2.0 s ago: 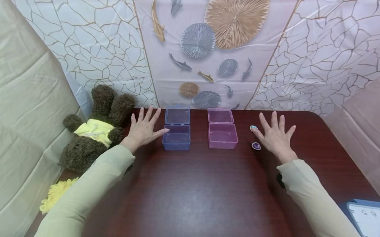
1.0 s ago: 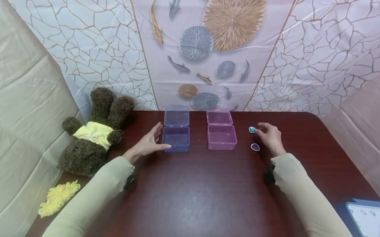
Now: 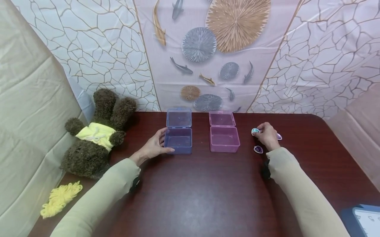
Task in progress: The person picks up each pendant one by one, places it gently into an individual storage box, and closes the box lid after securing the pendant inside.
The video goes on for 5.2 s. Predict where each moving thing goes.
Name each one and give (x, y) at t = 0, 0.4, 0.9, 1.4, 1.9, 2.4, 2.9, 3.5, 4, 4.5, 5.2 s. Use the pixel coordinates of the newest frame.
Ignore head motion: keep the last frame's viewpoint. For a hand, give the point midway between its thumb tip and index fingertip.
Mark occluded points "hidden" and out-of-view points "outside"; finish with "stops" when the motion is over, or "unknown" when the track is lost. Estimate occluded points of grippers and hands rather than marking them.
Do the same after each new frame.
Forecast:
teal gem pendant: (255, 132) (248, 120) (183, 133) (172, 140) (170, 146) (171, 147) stops
teal gem pendant: hidden hidden (280, 153) (280, 153) (280, 153) (280, 153) (280, 153) (280, 153) (279, 153) (278, 149) (204, 124)
right hand: (259, 131) (250, 120) (187, 130) (176, 139) (176, 144) (175, 145) (209, 119) (282, 145) (281, 150) (279, 145) (208, 121)

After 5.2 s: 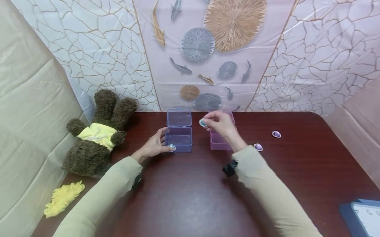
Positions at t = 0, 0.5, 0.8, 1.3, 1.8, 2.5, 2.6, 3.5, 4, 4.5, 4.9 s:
teal gem pendant: (203, 122) (174, 134) (172, 136) (170, 138) (171, 139) stops
left hand: (175, 137) (176, 137) (175, 137) (175, 137) (175, 137) (175, 136) (174, 135) (219, 135) stops
right hand: (208, 119) (179, 132) (176, 134) (176, 137) (177, 137) (180, 131) (185, 127) (261, 136) (261, 143) (261, 145) (261, 146)

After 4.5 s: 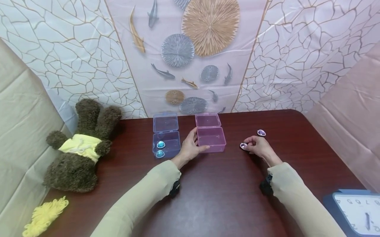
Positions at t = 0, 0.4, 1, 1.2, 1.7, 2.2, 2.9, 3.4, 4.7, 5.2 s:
purple gem pendant: (243, 146) (243, 146) (234, 128) (215, 129) (202, 143) (201, 145) (204, 149) stops
purple gem pendant: (261, 133) (261, 133) (261, 133) (261, 133) (261, 133) (261, 133) (261, 133) (261, 133) (252, 127) (218, 123)
right hand: (246, 145) (247, 146) (237, 128) (220, 128) (207, 141) (207, 143) (210, 130) (264, 126) (255, 126) (221, 122)

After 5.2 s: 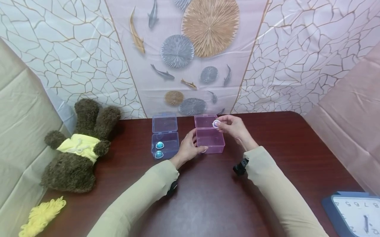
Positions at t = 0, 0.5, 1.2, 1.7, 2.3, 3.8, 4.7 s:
purple gem pendant: (217, 124) (202, 137) (201, 140) stops
right hand: (220, 123) (208, 135) (207, 138) (206, 138) (215, 124) (225, 130) (224, 131)

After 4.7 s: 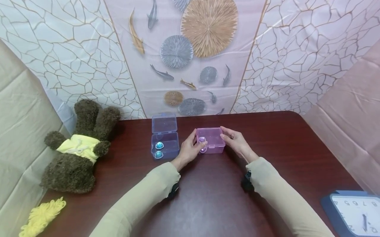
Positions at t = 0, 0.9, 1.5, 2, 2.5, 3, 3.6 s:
left hand: (204, 135) (172, 127) (159, 141) stops
right hand: (224, 131) (224, 118) (186, 120) (181, 119) (179, 120) (180, 126) (181, 137)

